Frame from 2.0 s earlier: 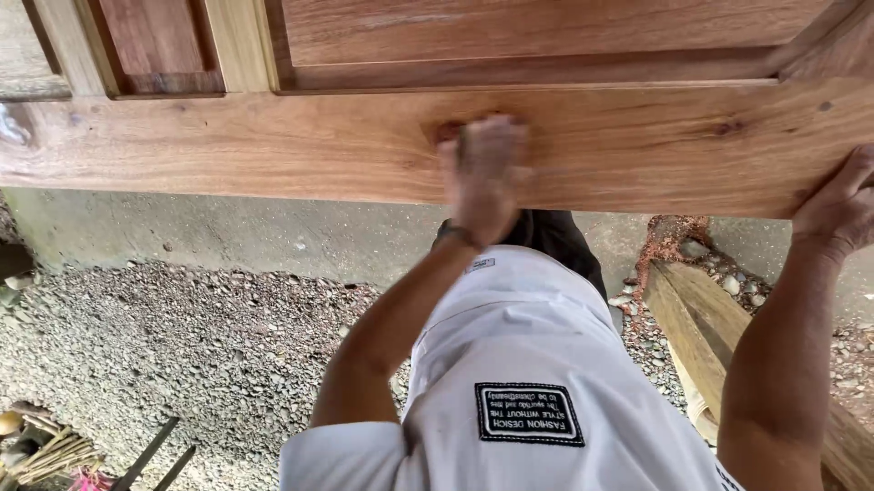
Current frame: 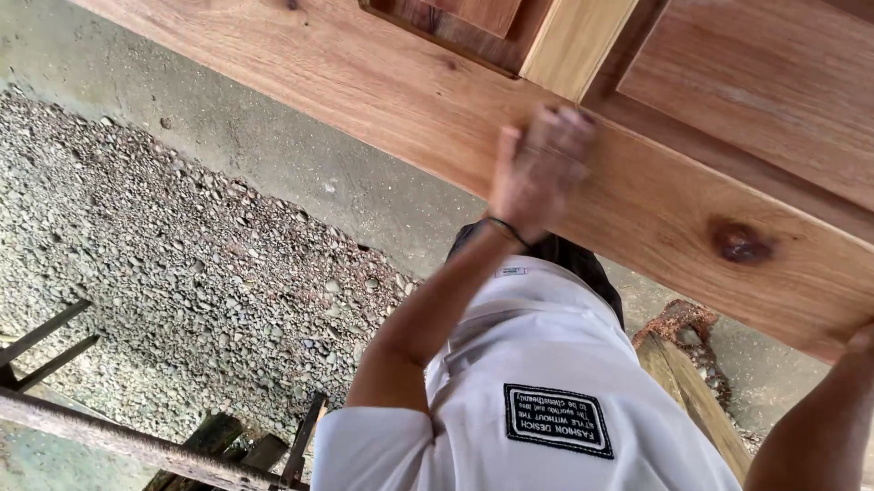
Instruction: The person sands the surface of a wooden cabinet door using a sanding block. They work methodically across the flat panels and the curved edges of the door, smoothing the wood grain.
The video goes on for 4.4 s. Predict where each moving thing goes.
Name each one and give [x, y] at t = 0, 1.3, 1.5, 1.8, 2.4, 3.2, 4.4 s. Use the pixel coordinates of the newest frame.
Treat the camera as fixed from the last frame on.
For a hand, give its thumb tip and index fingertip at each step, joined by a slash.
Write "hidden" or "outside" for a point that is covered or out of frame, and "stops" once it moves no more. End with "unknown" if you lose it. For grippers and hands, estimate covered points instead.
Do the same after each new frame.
small dark sanding block: [563, 134] [393, 109] [558, 192] [402, 137] [388, 135] [557, 200] [443, 107]
left hand: [531, 144]/[559, 117] [427, 129]/[405, 96] [578, 226]/[580, 189] [428, 159]/[412, 126] [418, 152]/[394, 123] [574, 232]/[576, 196] [450, 131]/[453, 88]

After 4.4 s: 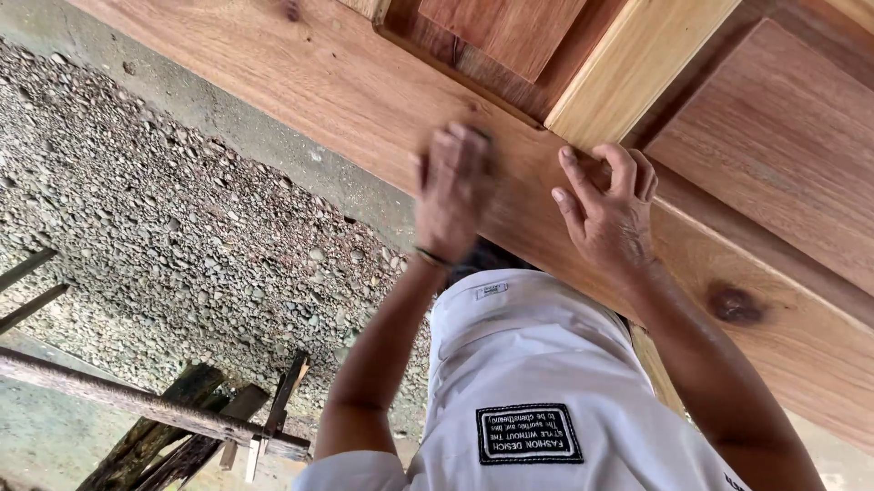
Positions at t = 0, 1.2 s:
small dark sanding block: [464, 147] [567, 185]
left hand: [469, 173]/[477, 128] [553, 195]/[575, 171]
right hand: [557, 188]/[562, 151] [679, 184]/[690, 157]

